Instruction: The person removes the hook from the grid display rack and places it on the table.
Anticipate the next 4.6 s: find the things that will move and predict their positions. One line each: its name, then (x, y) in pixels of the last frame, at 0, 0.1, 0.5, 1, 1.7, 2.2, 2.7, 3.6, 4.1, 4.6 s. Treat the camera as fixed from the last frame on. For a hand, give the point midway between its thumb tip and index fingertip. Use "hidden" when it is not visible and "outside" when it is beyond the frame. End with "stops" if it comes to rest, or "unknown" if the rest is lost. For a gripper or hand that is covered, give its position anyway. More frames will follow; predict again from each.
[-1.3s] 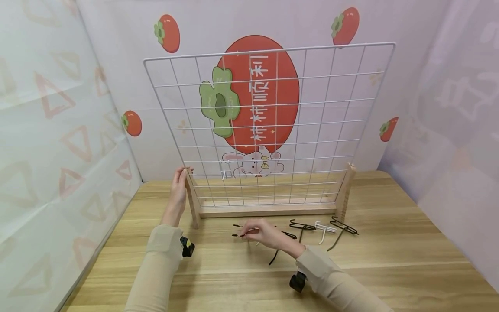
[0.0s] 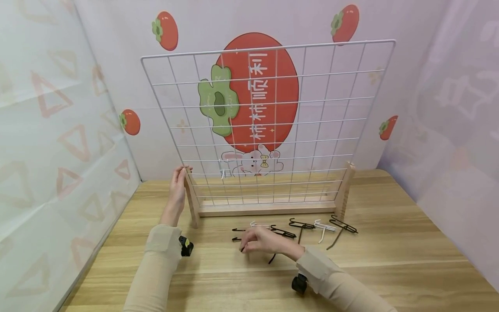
black metal hook: (243, 236) (243, 236) (243, 238) (245, 244) stops
right hand: (241, 253) (241, 255) (241, 260) (235, 246) (229, 217) (226, 201) (225, 191) (221, 181) stops

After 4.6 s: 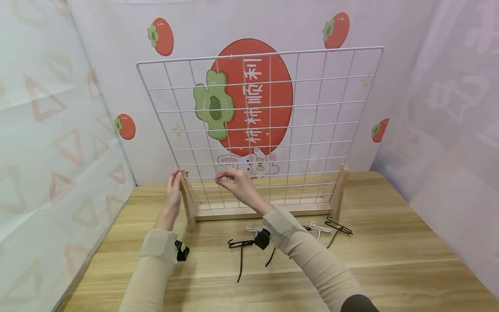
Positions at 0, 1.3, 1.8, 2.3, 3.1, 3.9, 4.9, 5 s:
white metal hook: (219, 173) (222, 173) (228, 182) (228, 196) (223, 221) (221, 244) (220, 259) (220, 259)
right hand: (215, 182) (220, 181) (227, 192) (227, 204) (224, 230) (221, 254) (221, 266) (221, 266)

